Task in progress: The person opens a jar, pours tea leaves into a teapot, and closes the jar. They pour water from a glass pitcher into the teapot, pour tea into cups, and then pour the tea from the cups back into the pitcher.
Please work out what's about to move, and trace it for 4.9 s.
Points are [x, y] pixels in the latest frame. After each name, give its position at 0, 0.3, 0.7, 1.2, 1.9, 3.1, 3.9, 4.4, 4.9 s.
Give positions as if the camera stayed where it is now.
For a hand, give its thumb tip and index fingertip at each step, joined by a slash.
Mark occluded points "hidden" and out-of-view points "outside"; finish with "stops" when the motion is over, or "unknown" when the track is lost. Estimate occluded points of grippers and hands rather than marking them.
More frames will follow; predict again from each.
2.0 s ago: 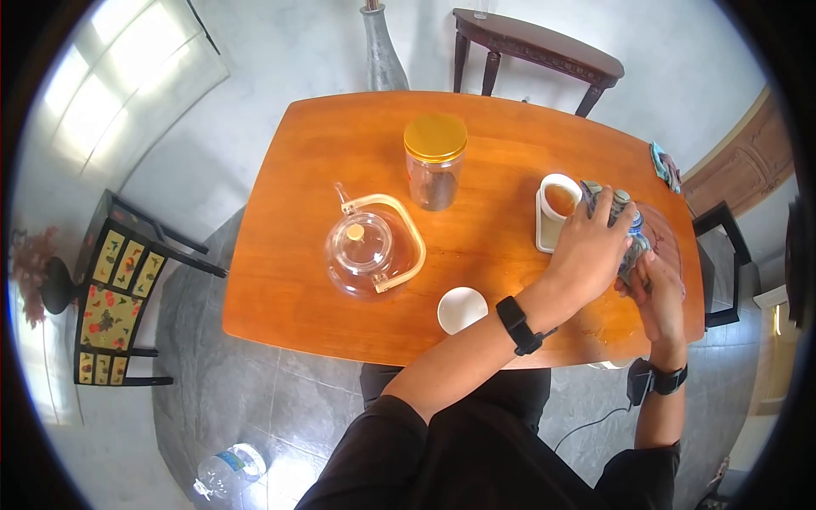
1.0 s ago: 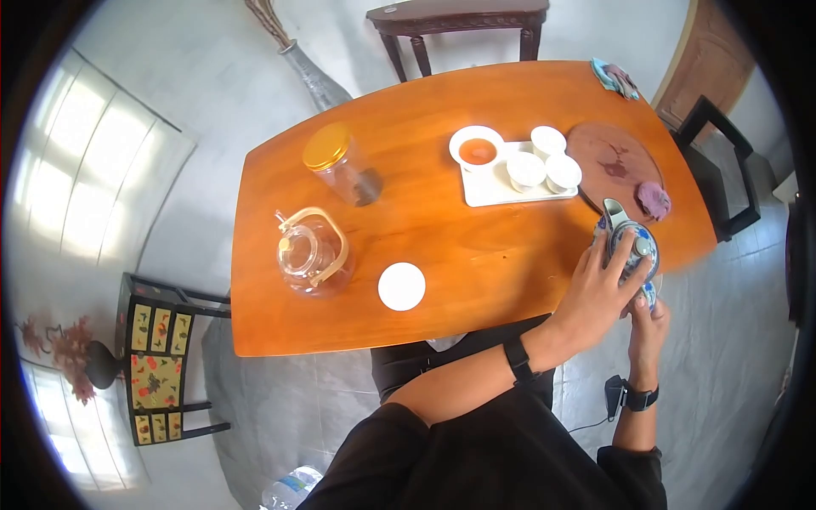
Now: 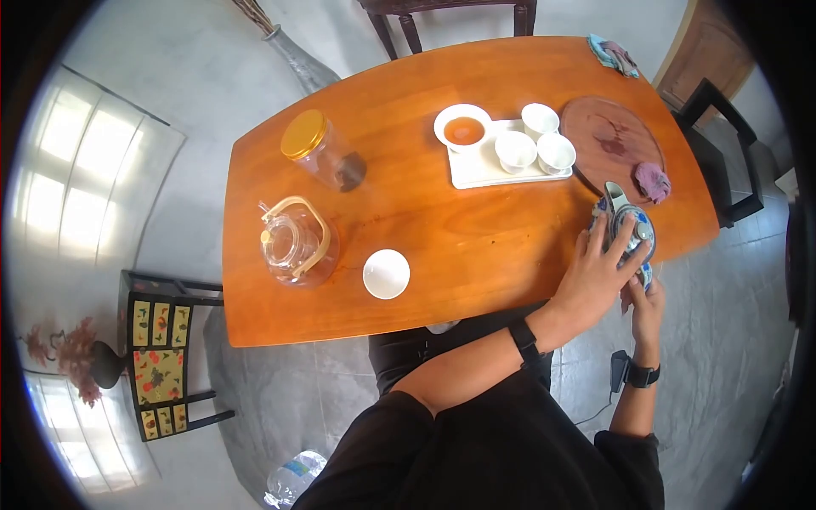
blue and white porcelain teapot: [627, 231] [625, 237] [625, 234] [649, 166] [622, 137] [611, 137] stops
white gaiwan lid: [386, 274] [386, 274] [386, 274] [386, 274] [386, 274] [386, 274] [420, 275] [464, 144] [458, 127]
left hand: [620, 270]/[647, 243] [598, 290]/[630, 256] [608, 289]/[643, 252] [638, 225]/[669, 185] [611, 182]/[641, 145] [401, 317]/[391, 258] [427, 292]/[418, 237] [467, 218]/[422, 141] [480, 151]/[448, 101]
right hand: [635, 273]/[629, 279] [636, 269]/[632, 278] [655, 252]/[641, 275] [675, 195]/[659, 219] [646, 156]/[642, 184] [496, 357]/[501, 360] [461, 304]/[453, 291] [480, 136]/[477, 123] [463, 122]/[460, 113]

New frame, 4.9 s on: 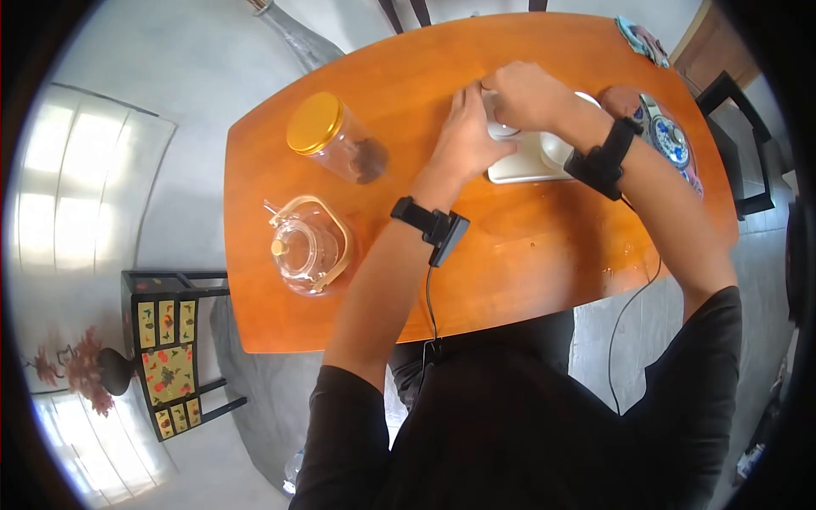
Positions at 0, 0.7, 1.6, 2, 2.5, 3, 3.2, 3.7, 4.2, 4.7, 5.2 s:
white gaiwan lid: [497, 115] [511, 111] [549, 125] [554, 121] [560, 121] [570, 124] [579, 125] [591, 132] [598, 136] stops
white gaiwan bowl: [502, 130] [517, 127] [545, 136] [550, 133] [554, 134] [574, 140] [582, 142] [590, 147] stops
left hand: [523, 144]/[484, 84] [529, 136]/[497, 81] [543, 150]/[536, 77] [552, 147]/[540, 85] [556, 136]/[553, 90] [600, 152]/[591, 117] [610, 156]/[599, 123] [613, 158]/[599, 116] [616, 158]/[616, 126] [608, 153]/[612, 120] [603, 159]/[610, 127]
right hand: [504, 110]/[498, 99] [514, 106]/[513, 95] [551, 120]/[559, 111] [554, 116]/[561, 107] [557, 118]/[562, 110] [570, 118]/[571, 110] [578, 118]/[579, 110] [590, 126]/[591, 117] [597, 131]/[594, 120] stops

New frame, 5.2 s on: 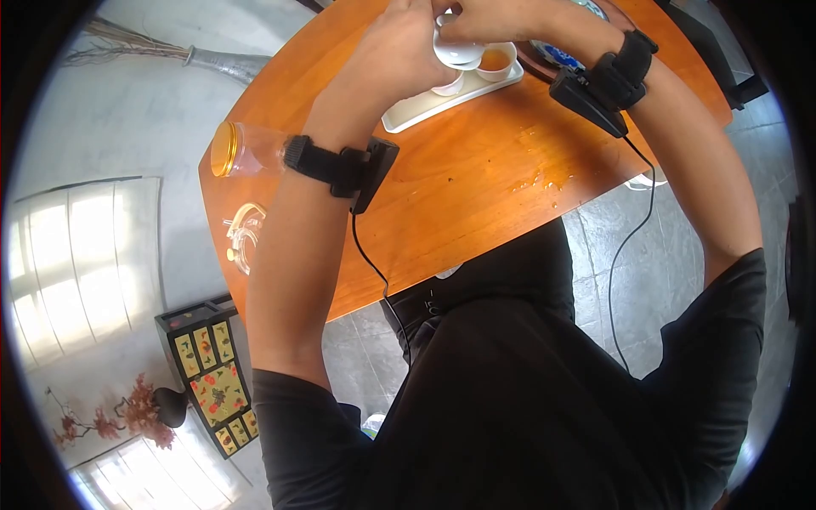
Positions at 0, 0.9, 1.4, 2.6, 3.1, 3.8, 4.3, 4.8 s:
white gaiwan lid: [456, 40] [431, 44] [431, 42] [425, 19] [433, 14] [443, 7] [437, 9] [419, 1]
white gaiwan bowl: [458, 56] [431, 61] [430, 59] [423, 32] [419, 24] [414, 15] [421, 14] [407, 6]
left hand: [467, 61]/[464, 25] [451, 53]/[441, 9] [448, 62]/[440, 34] [444, 42]/outside unknown
right hand: [452, 33]/[453, 25] [433, 38]/[436, 31] [431, 35]/[429, 25] [426, 17]/[427, 11] unknown

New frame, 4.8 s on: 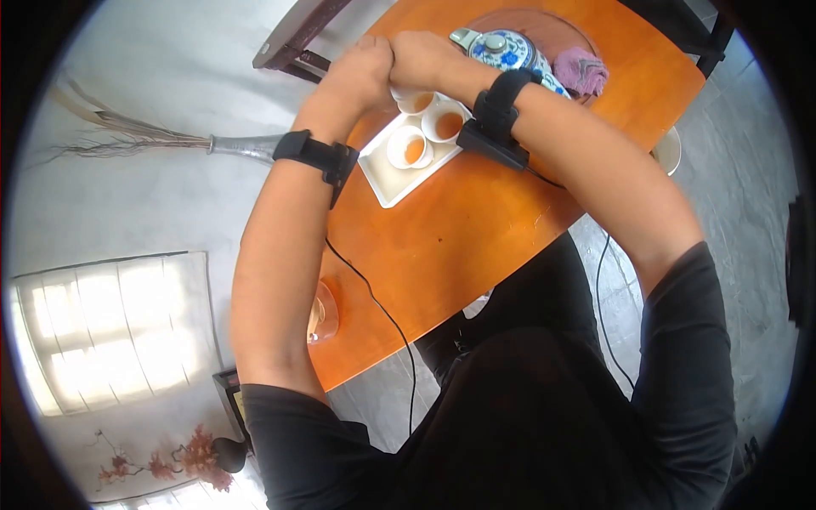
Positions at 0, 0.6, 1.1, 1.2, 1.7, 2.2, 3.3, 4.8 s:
white gaiwan lid: [379, 89] [352, 91] [348, 156] [353, 154] [365, 155] stops
white gaiwan bowl: [364, 106] [343, 107] [348, 170] [355, 167] [372, 162] stops
small white teacup: [445, 122] [445, 122] [445, 122] [445, 122] [445, 122] [443, 125] [273, 312] [282, 222]
left hand: [391, 97]/[391, 58] [385, 112]/[337, 71] [372, 162]/[315, 148] [379, 163]/[323, 150] [393, 164]/[337, 148] [377, 219]/[307, 192] [271, 332]/[274, 328] [273, 332]/[278, 328]
right hand: [395, 77]/[399, 66] [350, 87]/[348, 76] [333, 163]/[340, 147] [337, 155]/[330, 130] [461, 161]/[460, 138] [452, 138]/[444, 87] [289, 315]/[262, 293] [316, 210]/[294, 170]

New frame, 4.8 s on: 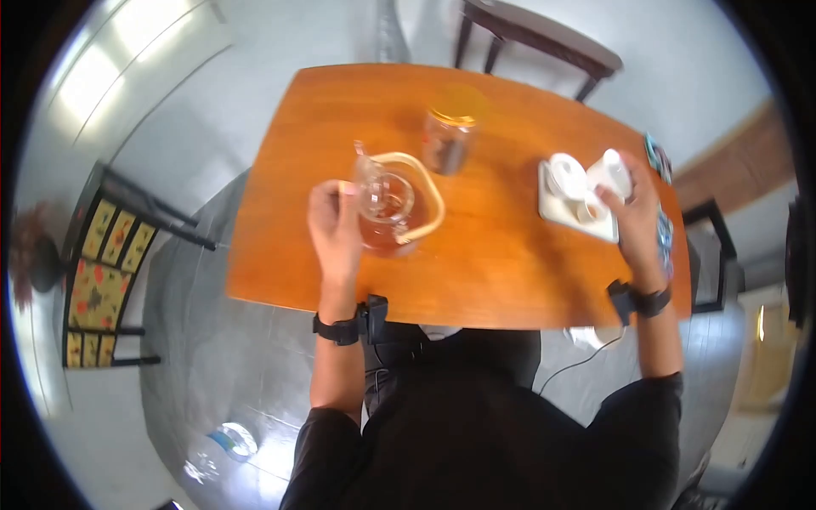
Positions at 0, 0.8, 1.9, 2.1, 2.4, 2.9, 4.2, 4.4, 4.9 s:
small white teacup: [609, 176] [616, 220] stops
small white teacup: [612, 191] [612, 191] [613, 160] [551, 162] [417, 168] [381, 169] [613, 187] stops
right hand: [599, 189]/[615, 158] [610, 228]/[626, 208] [608, 161]/[614, 141] [544, 172]/[539, 136] [428, 184]/[406, 153] [394, 175]/[357, 148] [613, 185]/[622, 170] [607, 190]/[619, 174] [609, 187]/[623, 167]

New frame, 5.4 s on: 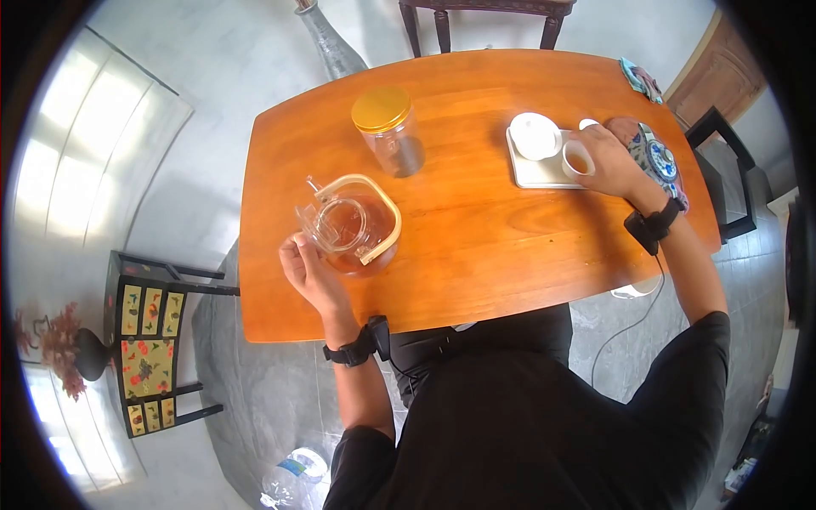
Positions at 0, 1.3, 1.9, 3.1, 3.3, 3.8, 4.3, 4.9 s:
small white teacup: [578, 159] hidden [511, 124] [576, 163] stops
glass pitcher lid with wooden knob: [314, 228] [307, 231] [321, 223] [340, 220] [340, 216] [340, 219] stops
left hand: [300, 236]/[308, 234] [292, 240]/[301, 237] [301, 224]/[304, 223] [336, 219]/[321, 214] [339, 214]/[324, 209] [346, 217]/[330, 215] [389, 291]/[360, 274] [418, 292]/[414, 295]
right hand: [581, 173]/[572, 138] [339, 206]/[307, 196] [495, 146]/[485, 98] [580, 192]/[579, 150] [576, 252]/[584, 208] [614, 289]/[621, 268] [619, 261]/[620, 255] [599, 272]/[593, 272]

